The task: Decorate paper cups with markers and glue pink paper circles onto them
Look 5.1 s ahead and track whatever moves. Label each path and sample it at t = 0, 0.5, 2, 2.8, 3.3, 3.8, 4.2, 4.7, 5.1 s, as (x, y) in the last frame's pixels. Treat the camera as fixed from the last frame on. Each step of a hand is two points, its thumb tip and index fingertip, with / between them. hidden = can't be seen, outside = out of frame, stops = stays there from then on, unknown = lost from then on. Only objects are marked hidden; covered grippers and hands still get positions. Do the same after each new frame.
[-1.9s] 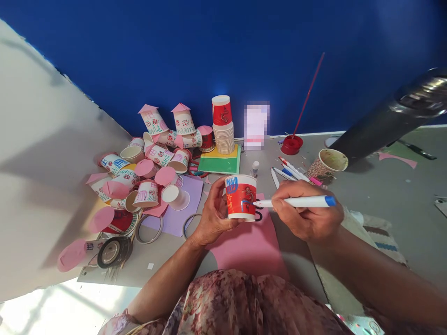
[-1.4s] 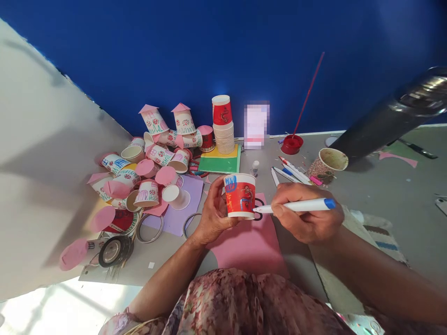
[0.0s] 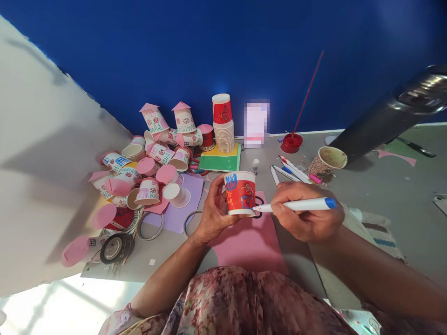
red paper cup with blue drawings: (240, 194) (241, 194) (246, 198) (247, 199) (249, 201) (248, 200) stops
white marker with blue end: (295, 206) (302, 198) (298, 199) (298, 197) (294, 200) (299, 197) (295, 202) (294, 205) (297, 203)
left hand: (249, 216)/(230, 178) (244, 220)/(230, 176) (249, 224)/(237, 178) (252, 224)/(239, 180) (252, 227)/(240, 181) (253, 225)/(240, 180) (253, 221)/(236, 177) stops
right hand: (272, 203)/(274, 211) (277, 196)/(279, 202) (276, 197)/(275, 203) (277, 195)/(276, 202) (274, 197)/(273, 204) (275, 194)/(276, 201) (272, 201)/(271, 208) (272, 201)/(274, 211) (275, 200)/(278, 209)

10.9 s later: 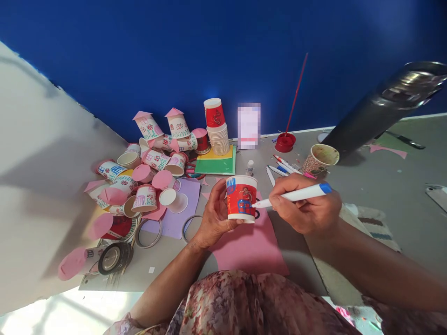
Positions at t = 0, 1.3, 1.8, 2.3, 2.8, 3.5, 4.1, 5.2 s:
red paper cup with blue drawings: (241, 198) (240, 197) (244, 201) (243, 201) (241, 199) (237, 208) (232, 182) (227, 193)
white marker with blue end: (293, 196) (289, 202) (283, 203) (281, 207) (297, 185) (266, 187) (268, 186) (250, 182)
left hand: (245, 224)/(230, 180) (246, 220)/(228, 179) (250, 226)/(234, 184) (250, 226)/(234, 185) (244, 223)/(232, 181) (221, 224)/(233, 184) (205, 190)/(208, 184) (230, 220)/(230, 183)
right hand: (271, 194)/(273, 204) (268, 202)/(269, 210) (266, 199)/(266, 208) (263, 205)/(265, 214) (279, 182)/(268, 177) (257, 189)/(254, 184) (253, 188)/(257, 186) (240, 220)/(241, 175)

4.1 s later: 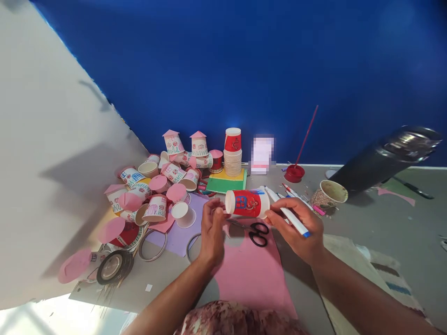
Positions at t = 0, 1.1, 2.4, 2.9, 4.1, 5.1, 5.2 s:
red paper cup with blue drawings: (247, 204) (242, 214) (228, 207) (231, 211) (233, 209) (229, 211) (230, 211)
white marker with blue end: (287, 212) (269, 205) (249, 195) (244, 198) (246, 203) stops
white marker with teal end: hidden hidden hidden hidden (295, 193) (287, 179) (288, 185)
left hand: (221, 207)/(222, 202) (245, 241)/(243, 204) (232, 224)/(214, 193) (234, 226)/(217, 196) (237, 224)/(220, 195) (231, 226)/(219, 196) (231, 226)/(219, 196)
right hand: (268, 212)/(272, 211) (254, 242)/(257, 198) (249, 217)/(243, 205) (246, 212)/(240, 205) (295, 205)/(299, 208) (293, 198)/(284, 181) (293, 191)/(288, 184)

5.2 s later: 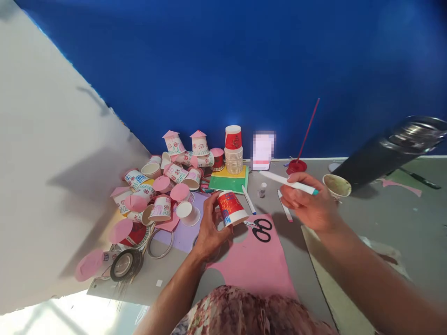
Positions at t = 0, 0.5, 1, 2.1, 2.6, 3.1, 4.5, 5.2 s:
red paper cup with blue drawings: (233, 208) (231, 207) (231, 212) (234, 217) (235, 218) (236, 218) stops
white marker with teal end: (289, 182) (247, 175) (266, 212) (267, 219) (267, 221) (267, 223) (269, 226) (272, 227)
left hand: (235, 223)/(222, 194) (234, 225)/(221, 195) (233, 230)/(225, 197) (238, 237)/(233, 201) (239, 238)/(233, 201) (241, 239)/(235, 202) (237, 239)/(237, 203) (237, 238)/(235, 202)
right hand: (294, 188)/(289, 180) (261, 165)/(253, 173) (260, 212)/(257, 214) (257, 220)/(255, 224) (257, 220)/(255, 225) (259, 222)/(258, 229) (261, 227)/(258, 230) (263, 226)/(261, 230)

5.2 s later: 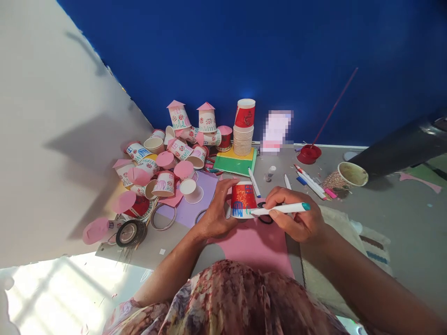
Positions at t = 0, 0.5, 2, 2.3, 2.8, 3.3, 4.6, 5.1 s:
white marker with teal end: (280, 209) (286, 209) (270, 189) (260, 183) (288, 204) (275, 210) (282, 208) (285, 210)
left hand: (239, 218)/(241, 182) (246, 220)/(241, 182) (249, 222)/(239, 182) (249, 231)/(237, 176) (244, 219)/(240, 180) (243, 221)/(242, 183) stops
right hand: (270, 208)/(268, 212) (275, 207)/(274, 213) (254, 224)/(256, 178) (251, 225)/(251, 180) (273, 207)/(264, 200) (263, 212)/(260, 213) (272, 208)/(269, 212) (273, 211)/(272, 218)

